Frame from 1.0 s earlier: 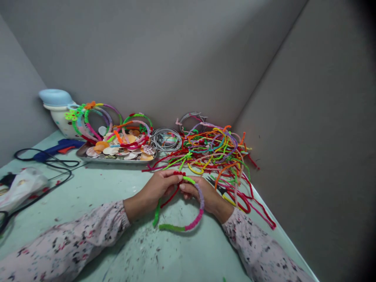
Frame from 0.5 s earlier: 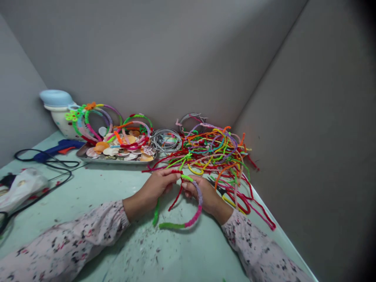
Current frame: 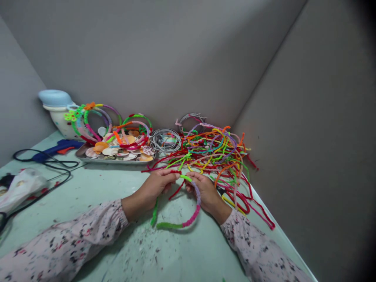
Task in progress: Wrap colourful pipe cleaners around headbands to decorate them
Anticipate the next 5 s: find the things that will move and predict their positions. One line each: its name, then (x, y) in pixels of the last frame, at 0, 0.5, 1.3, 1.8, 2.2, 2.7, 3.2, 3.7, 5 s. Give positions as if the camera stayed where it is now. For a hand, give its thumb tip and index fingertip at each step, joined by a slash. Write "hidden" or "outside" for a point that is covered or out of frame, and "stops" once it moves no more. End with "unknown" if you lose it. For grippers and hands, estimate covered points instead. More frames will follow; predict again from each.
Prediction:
multicoloured fuzzy headband: (199, 201) (198, 204) (198, 205) (194, 203) (195, 201) (197, 200) (197, 202) (197, 204) (199, 215)
red pipe cleaner: (178, 174) (180, 177) (181, 178) (180, 177) (179, 176) (180, 175) (181, 176) (181, 178) (181, 198)
left hand: (181, 175)/(178, 181) (182, 180)/(178, 185) (184, 181)/(180, 187) (183, 180)/(183, 185) (184, 180)/(184, 185) (183, 179)/(183, 186) (185, 179)/(179, 188) (186, 182)/(180, 191) (184, 189)/(179, 197)
right hand: (187, 178)/(185, 178) (187, 178)/(185, 180) (187, 178)/(184, 179) (187, 179)/(183, 179) (185, 177)/(183, 176) (188, 173)/(185, 174) (188, 175)/(186, 179) (186, 176)/(184, 175) (181, 179)/(178, 181)

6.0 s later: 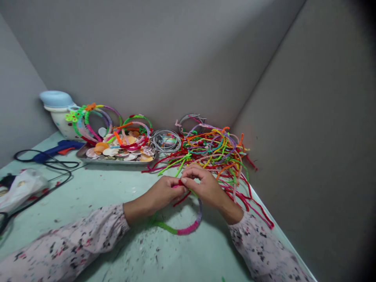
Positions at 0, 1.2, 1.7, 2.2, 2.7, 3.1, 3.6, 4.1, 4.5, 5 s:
multicoloured fuzzy headband: (200, 214) (200, 216) (202, 211) (200, 207) (200, 207) (200, 207) (201, 208) (200, 203) stops
red pipe cleaner: (181, 184) (180, 185) (182, 183) (182, 180) (181, 179) (181, 178) (181, 179) (179, 176) stops
left hand: (184, 190)/(179, 198) (184, 193)/(181, 200) (189, 187)/(185, 195) (187, 184)/(187, 189) (188, 185)/(187, 187) (186, 183)/(185, 188) (186, 186)/(186, 188) (184, 181)/(178, 187) (184, 179)/(182, 185) (184, 179)/(184, 181)
right hand: (184, 179)/(182, 180) (185, 181)/(182, 185) (189, 180)/(188, 184) (191, 180)/(187, 182) (193, 182)/(189, 184) (191, 182)/(189, 184) (191, 181)/(189, 184) (191, 180)/(188, 178) (184, 187)/(184, 187) (188, 179)/(185, 177)

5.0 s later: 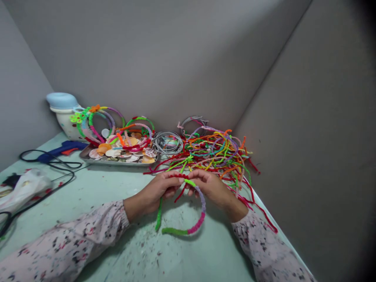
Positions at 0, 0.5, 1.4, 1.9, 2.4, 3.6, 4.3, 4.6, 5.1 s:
multicoloured fuzzy headband: (203, 205) (202, 207) (202, 209) (203, 211) (204, 213) (203, 212) (204, 210) (204, 210) (208, 206)
left hand: (186, 180)/(186, 182) (184, 183)/(184, 184) (186, 185)/(187, 186) (187, 188)/(187, 186) (187, 188)/(188, 188) (186, 186)/(186, 186) (187, 186)/(187, 188) (186, 186)/(187, 187) (187, 182)/(188, 181)

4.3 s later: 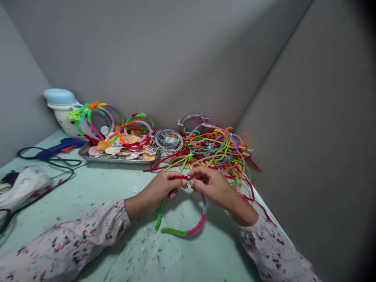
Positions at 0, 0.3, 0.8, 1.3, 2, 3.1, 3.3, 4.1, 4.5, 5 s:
multicoloured fuzzy headband: (205, 207) (205, 207) (209, 204) (203, 193) (206, 198) (199, 205) (200, 205) (207, 208) (208, 209) (203, 205)
red pipe cleaner: (182, 177) (182, 178) (181, 175) (180, 169) (182, 175) (177, 179) (173, 178) (180, 181) (179, 187) (177, 181)
left hand: (188, 183)/(188, 185) (187, 184)/(188, 185) (188, 180)/(189, 178) (185, 174)/(184, 170) (178, 168)/(176, 174) (182, 183)/(183, 184) (181, 181)/(181, 182) (184, 184)/(186, 185) (183, 184)/(185, 183) (180, 181)/(182, 182)
right hand: (192, 182)/(187, 178) (192, 180)/(189, 182) (191, 182)/(186, 178) (194, 171)/(188, 177) (194, 175)/(195, 182) (187, 182)/(184, 180) (191, 177)/(184, 178) (178, 195)/(180, 195) (182, 194)/(179, 194) (194, 175)/(191, 173)

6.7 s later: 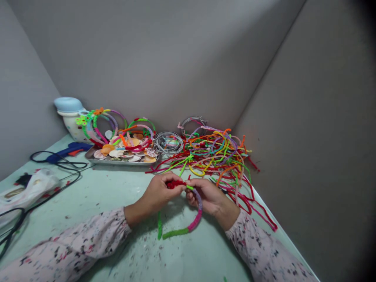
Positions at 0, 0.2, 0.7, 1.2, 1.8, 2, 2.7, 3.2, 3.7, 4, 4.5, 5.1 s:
right hand: (187, 184)/(185, 185) (186, 186)/(184, 189) (188, 180)/(188, 182) (191, 178)/(192, 183) (195, 184)/(194, 190) (197, 190)/(195, 195) (192, 188)/(199, 199) (192, 194)/(193, 197) (193, 192)/(194, 193) (195, 188)/(193, 191) (194, 186)/(190, 188) (195, 187)/(192, 187)

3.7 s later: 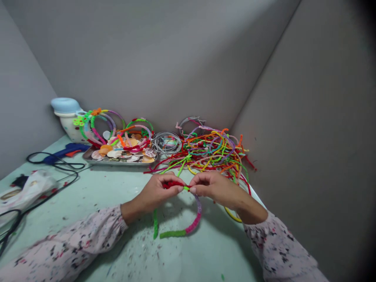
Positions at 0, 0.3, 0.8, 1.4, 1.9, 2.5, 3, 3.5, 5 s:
left hand: (182, 187)/(185, 187) (183, 187)/(184, 187) (181, 183)/(182, 184) (182, 185)/(183, 180) (181, 184)/(181, 185) (181, 186)/(182, 186) (179, 181)/(179, 182) (179, 182)/(179, 182) (181, 185)/(181, 186)
right hand: (191, 191)/(192, 192) (193, 187)/(191, 190) (191, 185)/(188, 187) (192, 185)/(190, 186) (191, 188)/(189, 188) (188, 187)/(186, 188) (191, 185)/(186, 184) (190, 181)/(188, 183) (193, 189)/(186, 191)

